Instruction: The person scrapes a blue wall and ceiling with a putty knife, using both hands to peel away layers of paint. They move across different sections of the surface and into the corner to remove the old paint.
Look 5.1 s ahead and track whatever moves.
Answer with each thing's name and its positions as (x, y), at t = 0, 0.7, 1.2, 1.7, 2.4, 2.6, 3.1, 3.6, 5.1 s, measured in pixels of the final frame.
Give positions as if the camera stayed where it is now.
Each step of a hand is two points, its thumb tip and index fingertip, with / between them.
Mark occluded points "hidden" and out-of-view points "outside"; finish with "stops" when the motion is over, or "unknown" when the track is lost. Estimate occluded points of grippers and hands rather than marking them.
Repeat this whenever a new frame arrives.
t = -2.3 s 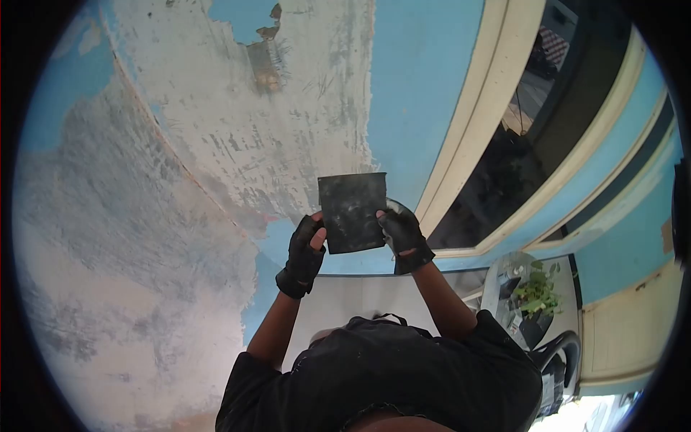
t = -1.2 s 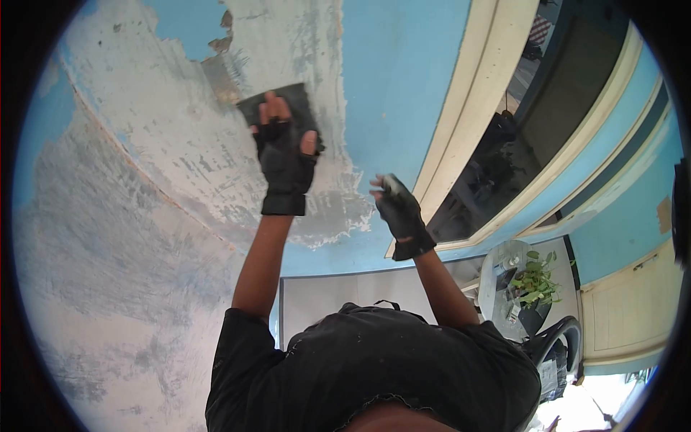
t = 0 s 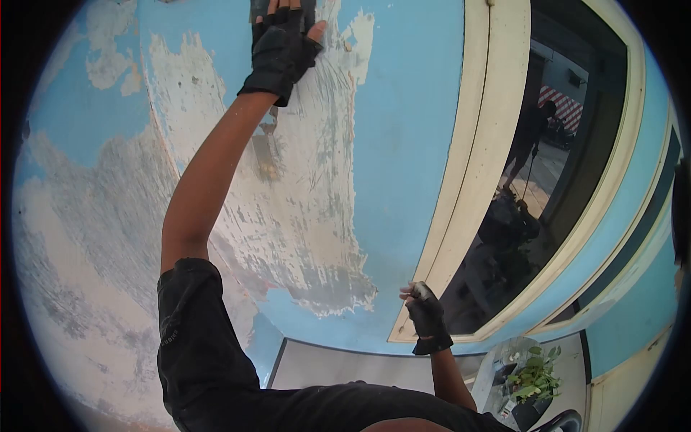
dark square sandpaper sheet: (283, 11) outside outside outside outside outside outside (341, 63) outside
left hand: (315, 21)/outside outside outside outside outside outside outside (379, 76)/(361, 36) outside
right hand: (409, 298)/(407, 283) (371, 305)/(367, 299) (396, 311)/(391, 301) (385, 290)/(383, 279) (407, 290)/(406, 281) (395, 294)/(394, 283) (390, 339)/(388, 328) (362, 398)/(362, 382) (347, 370)/(349, 356)

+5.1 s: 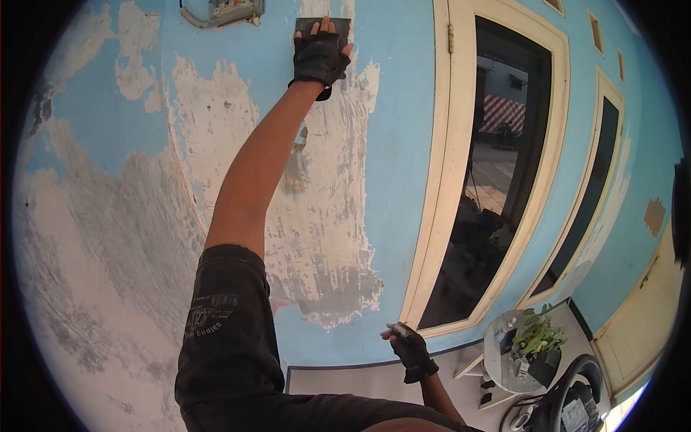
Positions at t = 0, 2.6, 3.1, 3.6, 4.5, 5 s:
dark square sandpaper sheet: (322, 45) hidden (335, 67) (336, 52) (338, 24) hidden
left hand: (348, 46)/(331, 23) outside (347, 48)/(336, 24) unknown
right hand: (391, 336)/(387, 327) (404, 268)/(399, 262) (404, 302)/(397, 295) unknown

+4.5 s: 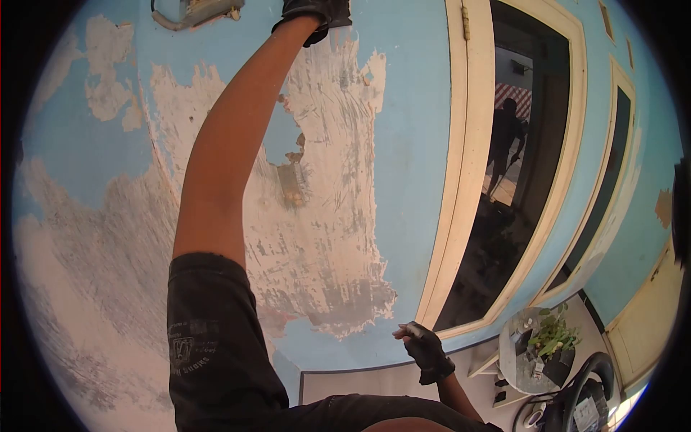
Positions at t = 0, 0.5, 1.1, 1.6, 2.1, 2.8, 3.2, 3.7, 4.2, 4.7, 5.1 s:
dark square sandpaper sheet: (333, 11) hidden hidden hidden (325, 50) (311, 65) (300, 82) (311, 134) (304, 214) (295, 123) (314, 115)
left hand: outside outside (370, 17)/outside (320, 5)/outside (349, 57)/(340, 24) (336, 72)/(321, 40) (327, 76)/(312, 44) (334, 145)/(326, 115) (327, 227)/(317, 197) (322, 129)/(311, 97) (315, 56)/(302, 27)
right hand: (403, 340)/(398, 328) (439, 324)/(433, 312) (454, 322)/(431, 308) (432, 317)/(420, 309) (426, 325)/(415, 314) (433, 322)/(423, 317) (430, 330)/(422, 322) (422, 337)/(416, 328) (373, 391)/(370, 379) (383, 381)/(381, 369) (413, 345)/(410, 335)

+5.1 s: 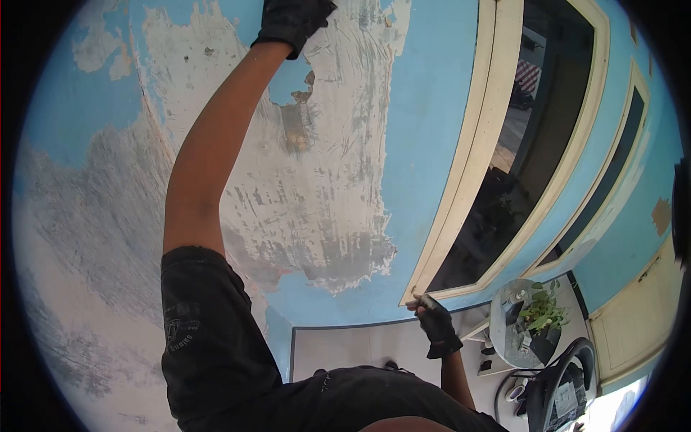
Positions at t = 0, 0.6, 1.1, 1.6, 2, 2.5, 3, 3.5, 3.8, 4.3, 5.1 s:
dark square sandpaper sheet: (328, 52) (363, 42) (391, 37) (390, 44) (416, 52) (396, 73) (354, 37) (366, 62) (351, 85) (341, 93) (328, 176)
left hand: outside outside (418, 43)/(403, 6) (416, 50)/(403, 12) (427, 65)/(423, 25) (419, 84)/(410, 47) (384, 48)/(363, 15) (392, 79)/(377, 43) (383, 99)/(361, 65) (370, 103)/(345, 71) (354, 181)/(324, 157)
right hand: (417, 306)/(413, 295) (445, 283)/(436, 273) (458, 282)/(449, 275) (447, 285)/(440, 273) (437, 283)/(425, 261) (435, 291)/(420, 272) (424, 295)/(409, 276) (427, 288)/(412, 270) (417, 295)/(403, 276) (425, 291)/(415, 274) (414, 295)/(405, 278)

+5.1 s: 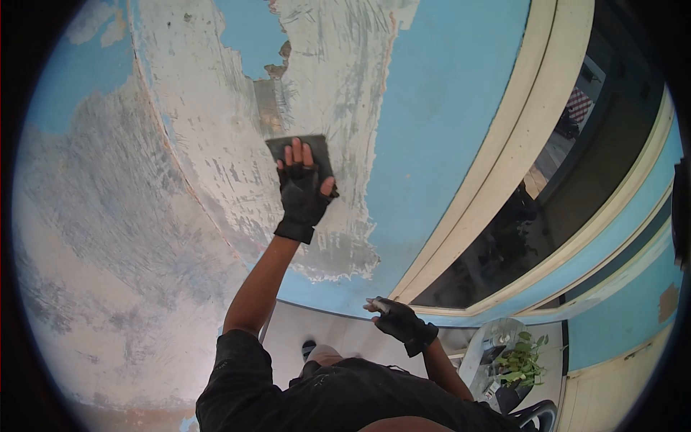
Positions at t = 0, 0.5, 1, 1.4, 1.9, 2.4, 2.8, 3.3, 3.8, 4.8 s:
dark square sandpaper sheet: (302, 167) (253, 166) (236, 167) (274, 154) (225, 143) (216, 141) (274, 139) (264, 104) (278, 112) (267, 123)
left hand: (333, 179)/(302, 145) (275, 172)/(247, 145) (255, 182)/(240, 149) (297, 183)/(286, 139) (243, 153)/(228, 125) (237, 149)/(221, 123) (300, 158)/(283, 119) (302, 125)/(281, 86) (303, 120)/(284, 84) (305, 138)/(278, 104)
right hand: (373, 322)/(370, 301) (353, 260)/(351, 235) (251, 157)/(251, 109) (257, 138)/(259, 90) (255, 135)/(256, 90) (257, 134)/(253, 93) (246, 135)/(250, 94) (239, 137)/(241, 97) (243, 141)/(250, 104) (231, 143)/(233, 106)

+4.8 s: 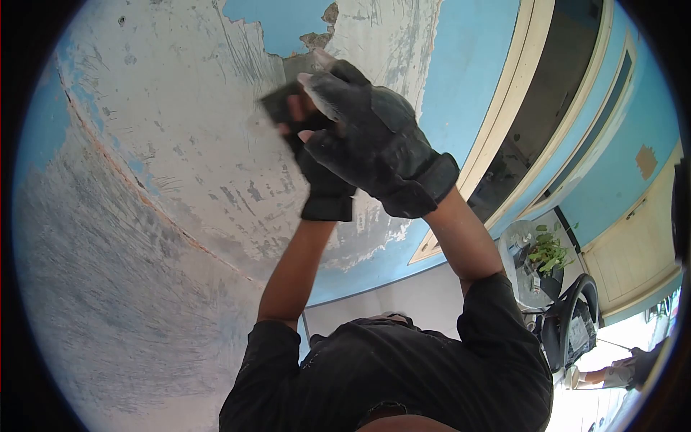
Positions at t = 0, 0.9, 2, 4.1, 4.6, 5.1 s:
dark square sandpaper sheet: (294, 112) (422, 121) outside hidden hidden hidden
left hand: (348, 116)/(303, 86) (439, 129)/(420, 97) outside unknown
right hand: (313, 136)/(312, 82) (478, 194)/(467, 146) (493, 211)/(480, 174) unknown

